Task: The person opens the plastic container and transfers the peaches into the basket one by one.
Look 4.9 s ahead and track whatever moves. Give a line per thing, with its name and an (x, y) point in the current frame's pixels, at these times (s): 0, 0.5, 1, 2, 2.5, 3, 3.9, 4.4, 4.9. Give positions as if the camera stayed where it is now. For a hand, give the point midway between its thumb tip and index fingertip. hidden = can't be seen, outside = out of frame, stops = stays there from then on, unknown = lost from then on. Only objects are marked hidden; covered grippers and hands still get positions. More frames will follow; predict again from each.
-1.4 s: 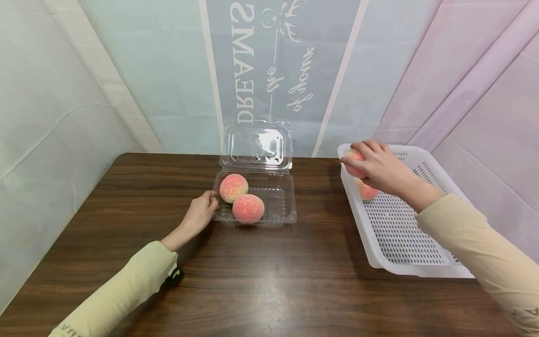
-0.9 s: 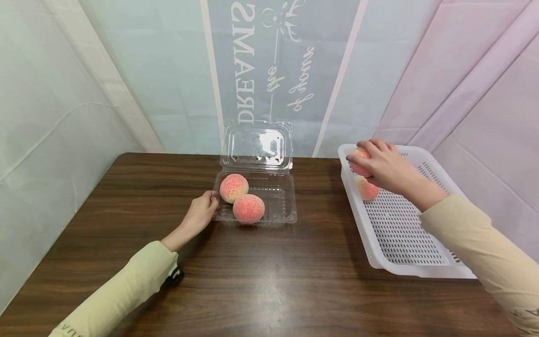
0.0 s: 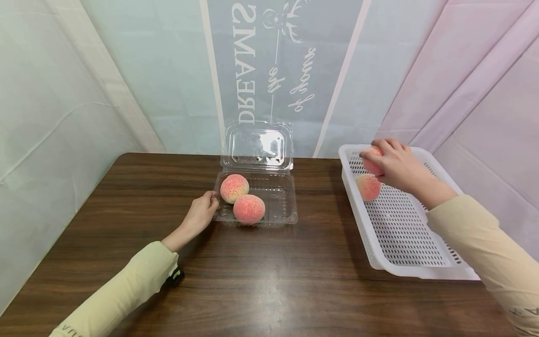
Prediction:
pink peach: (376, 161) (382, 162) (387, 165) (395, 170) (396, 176) (396, 183) (394, 191) (398, 193) (400, 193)
right hand: (378, 165) (383, 166) (389, 169) (395, 173) (396, 179) (395, 186) (391, 193) (396, 191) (395, 187)

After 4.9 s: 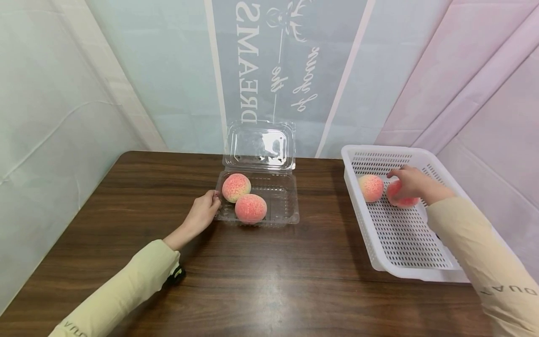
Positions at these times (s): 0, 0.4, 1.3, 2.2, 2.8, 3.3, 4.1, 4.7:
right hand: (398, 188) (395, 187) (394, 186) (390, 184) (383, 183) (381, 181) (381, 176) (376, 176)

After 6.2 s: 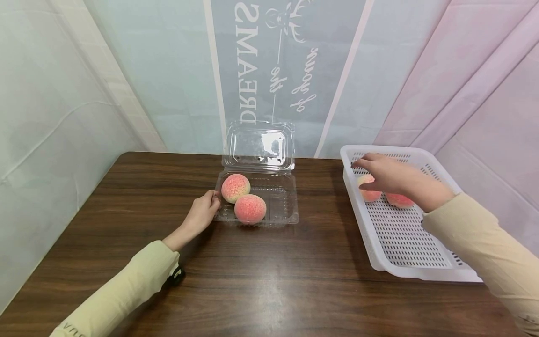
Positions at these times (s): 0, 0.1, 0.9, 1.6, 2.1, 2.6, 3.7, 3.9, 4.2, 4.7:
right hand: (363, 178) (362, 179) (355, 182) (348, 183) (345, 185) (341, 186) (327, 188) (325, 189) (320, 189) (313, 191)

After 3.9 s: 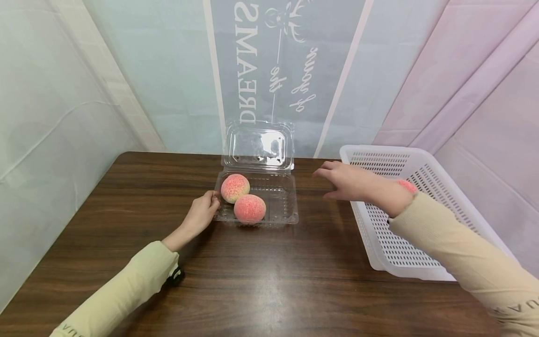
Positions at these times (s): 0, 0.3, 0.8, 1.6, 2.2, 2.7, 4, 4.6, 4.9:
right hand: (325, 189) (320, 189) (313, 191) (301, 191) (293, 195) (287, 194) (268, 199) (261, 201) (259, 202)

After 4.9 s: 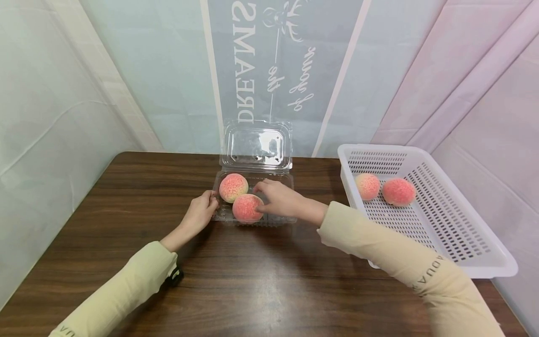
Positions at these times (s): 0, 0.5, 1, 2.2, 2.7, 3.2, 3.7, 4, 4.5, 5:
right hand: (258, 202) (255, 203) (251, 203) (247, 204) (244, 206) (242, 205) (244, 207) (246, 207) (249, 205) (250, 203)

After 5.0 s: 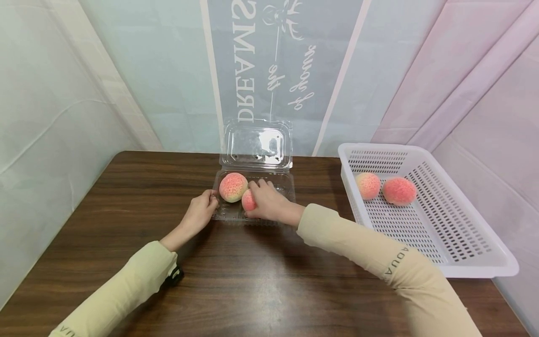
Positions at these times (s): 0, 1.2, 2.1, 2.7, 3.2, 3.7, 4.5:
pink peach: (255, 202) (262, 200) (266, 199) (271, 198) (275, 196) (279, 194) (287, 190)
right hand: (250, 202) (258, 205) (263, 205) (267, 204) (272, 202) (277, 201) (286, 195)

